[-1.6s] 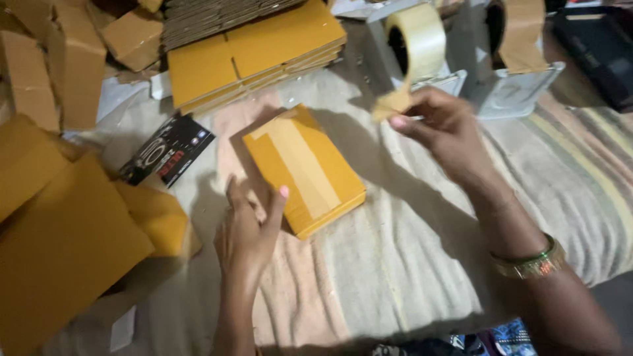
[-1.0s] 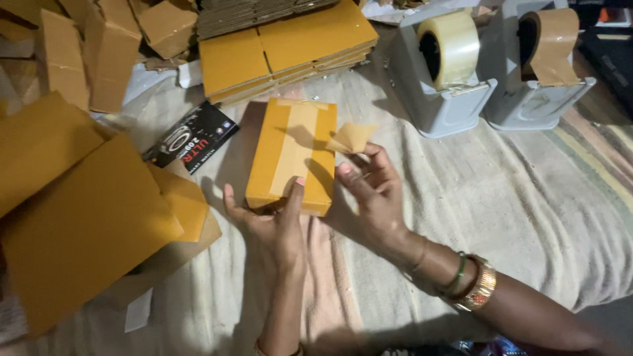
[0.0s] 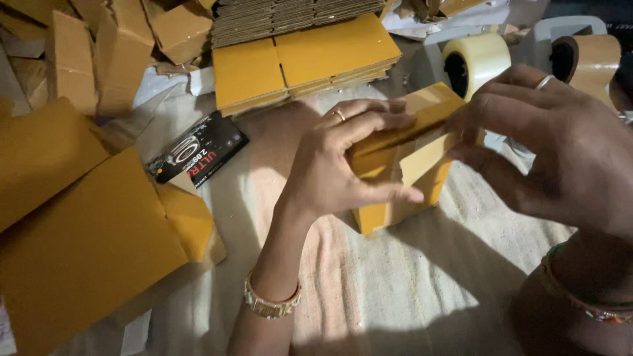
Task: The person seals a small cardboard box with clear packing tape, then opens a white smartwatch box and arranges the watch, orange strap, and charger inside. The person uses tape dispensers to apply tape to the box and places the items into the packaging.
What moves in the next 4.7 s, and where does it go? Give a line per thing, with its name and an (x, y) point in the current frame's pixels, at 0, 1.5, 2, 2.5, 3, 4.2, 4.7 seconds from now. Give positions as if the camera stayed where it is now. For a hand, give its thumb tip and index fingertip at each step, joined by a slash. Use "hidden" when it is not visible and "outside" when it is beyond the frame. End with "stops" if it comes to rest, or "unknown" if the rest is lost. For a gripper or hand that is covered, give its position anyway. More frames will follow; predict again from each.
small yellow cardboard box: (405, 158) (415, 184) (411, 190) (404, 184) (412, 184) (419, 182) (425, 182)
strip of brown packing tape: (427, 158) (413, 165) (402, 157) (401, 153) (413, 150) (413, 165) (424, 174)
left hand: (403, 196)/(398, 129) (416, 178)/(407, 161) (400, 160)/(394, 146) (353, 155)/(350, 113) (408, 174)/(399, 150) (409, 200)/(373, 174) (394, 214)/(366, 184)
right hand: (468, 164)/(470, 144) (421, 193)/(426, 161) (416, 161)/(430, 153) (390, 192)/(379, 165) (451, 132)/(435, 133) (433, 186)/(440, 160) (465, 190)/(467, 169)

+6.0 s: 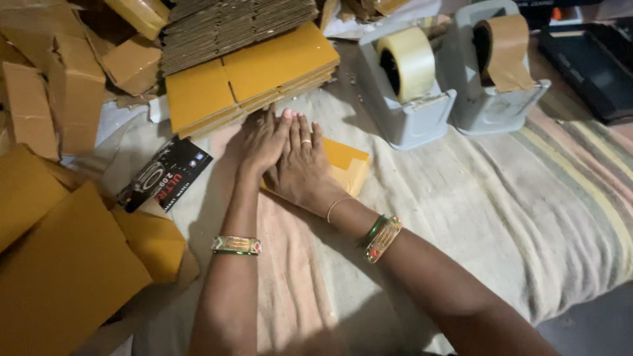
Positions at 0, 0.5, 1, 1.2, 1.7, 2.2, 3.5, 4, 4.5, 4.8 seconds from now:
small yellow cardboard box: (326, 168) (305, 168) (312, 170) (307, 169) (322, 166) (309, 167) (324, 168) (316, 171) (307, 172) (303, 155)
left hand: (292, 108)/(272, 91) (297, 121)/(266, 125) (303, 116)/(274, 115) (302, 114)/(273, 110) (299, 117)/(272, 116) (296, 114)/(270, 112) (277, 119)/(269, 132) (279, 121)/(269, 132) (271, 156)/(265, 136) (266, 160)/(258, 148)
right hand: (268, 166)/(285, 121) (304, 150)/(333, 116) (321, 126)/(337, 97) (307, 140)/(322, 102) (267, 217)/(257, 164) (328, 149)/(332, 116) (262, 174)/(256, 133) (353, 109)/(359, 105) (346, 202)/(358, 137) (345, 161)/(348, 105)

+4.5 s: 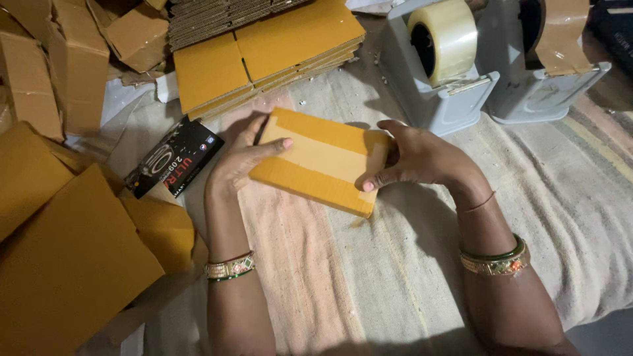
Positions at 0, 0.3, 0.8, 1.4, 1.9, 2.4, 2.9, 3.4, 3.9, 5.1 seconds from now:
small yellow cardboard box: (322, 160) (319, 142) (321, 144) (323, 145) (323, 148) (324, 149) (323, 149) (330, 147) (323, 150) (325, 154)
left hand: (286, 142)/(278, 121) (280, 146)/(271, 133) (286, 152)/(275, 134) (286, 153)/(276, 134) (287, 154)/(276, 136) (288, 155)/(279, 135) (289, 151)/(279, 135) (261, 112)/(272, 144) (299, 143)/(290, 147) (290, 164)/(276, 139)
right hand: (366, 194)/(379, 124) (366, 150)/(370, 89) (366, 146)/(370, 87) (370, 158)/(370, 90) (360, 153)/(366, 93) (360, 120)/(362, 99) (357, 113)/(368, 106) (366, 107)/(373, 106) (372, 103)/(374, 102) (365, 148)/(379, 77)

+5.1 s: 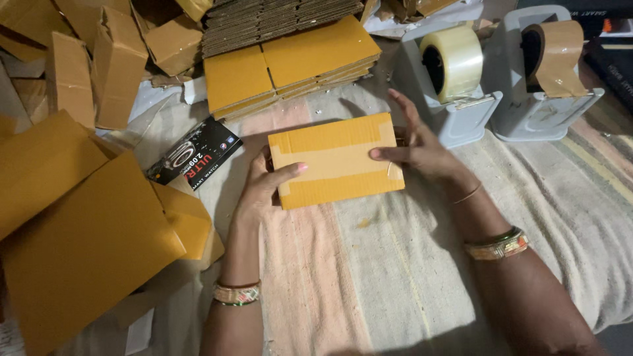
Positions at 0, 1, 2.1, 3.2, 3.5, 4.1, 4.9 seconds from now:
left hand: (303, 167)/(291, 144) (347, 172)/(323, 147) (300, 160)/(255, 149) (333, 132)/(285, 110) (311, 145)/(260, 126) (284, 138)/(276, 165) (260, 129)/(276, 164)
right hand: (376, 156)/(391, 93) (333, 185)/(334, 142) (380, 166)/(381, 125) (355, 117)/(364, 101) (361, 125)/(382, 105) (372, 101)/(365, 121) (369, 102)/(372, 117)

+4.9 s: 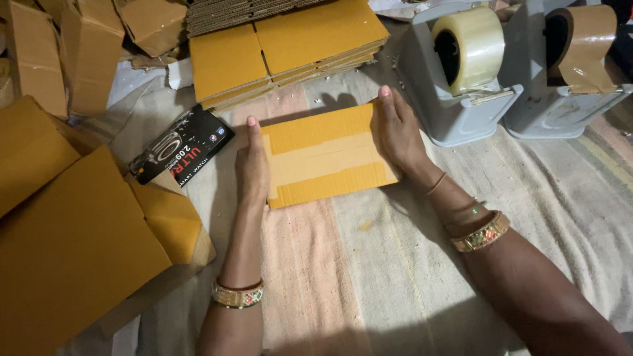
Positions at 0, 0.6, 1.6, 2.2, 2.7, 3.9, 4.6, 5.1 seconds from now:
small yellow cardboard box: (329, 154) (331, 156) (336, 157) (337, 158) (338, 166) (336, 151) (338, 165) (336, 167)
left hand: (253, 119)/(270, 155) (259, 119)/(272, 151) (314, 148)/(305, 141) (306, 145)/(294, 140) (280, 137)/(286, 158) (281, 145)/(243, 122) (289, 149)/(281, 140) (282, 143)/(285, 141)
right hand: (374, 92)/(376, 108) (382, 84)/(378, 107) (352, 140)/(369, 102) (354, 135)/(374, 111) (368, 118)/(378, 119) (393, 125)/(386, 70) (362, 122)/(367, 102) (369, 106)/(376, 106)

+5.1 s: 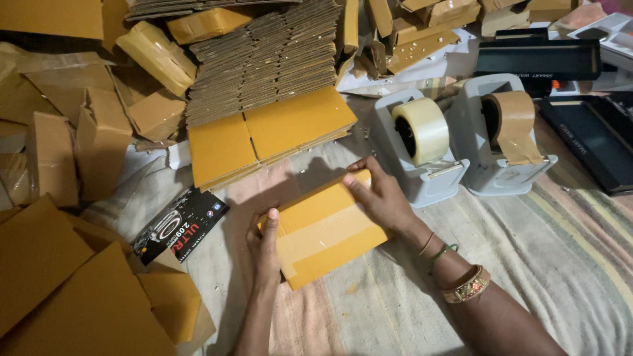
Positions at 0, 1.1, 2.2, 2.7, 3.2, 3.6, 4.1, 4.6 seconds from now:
small yellow cardboard box: (324, 229) (328, 216) (421, 47) outside hidden hidden hidden hidden
left hand: (274, 212)/(277, 207) (261, 205)/(283, 211) (264, 201)/(286, 198) (287, 209)/(292, 210) (291, 205)/(294, 206) (284, 200)/(286, 190) (280, 204)/(283, 198) (280, 209)/(283, 206)
right hand: (347, 177)/(355, 173) (369, 152)/(353, 166) (508, 56)/(481, 48) outside unknown

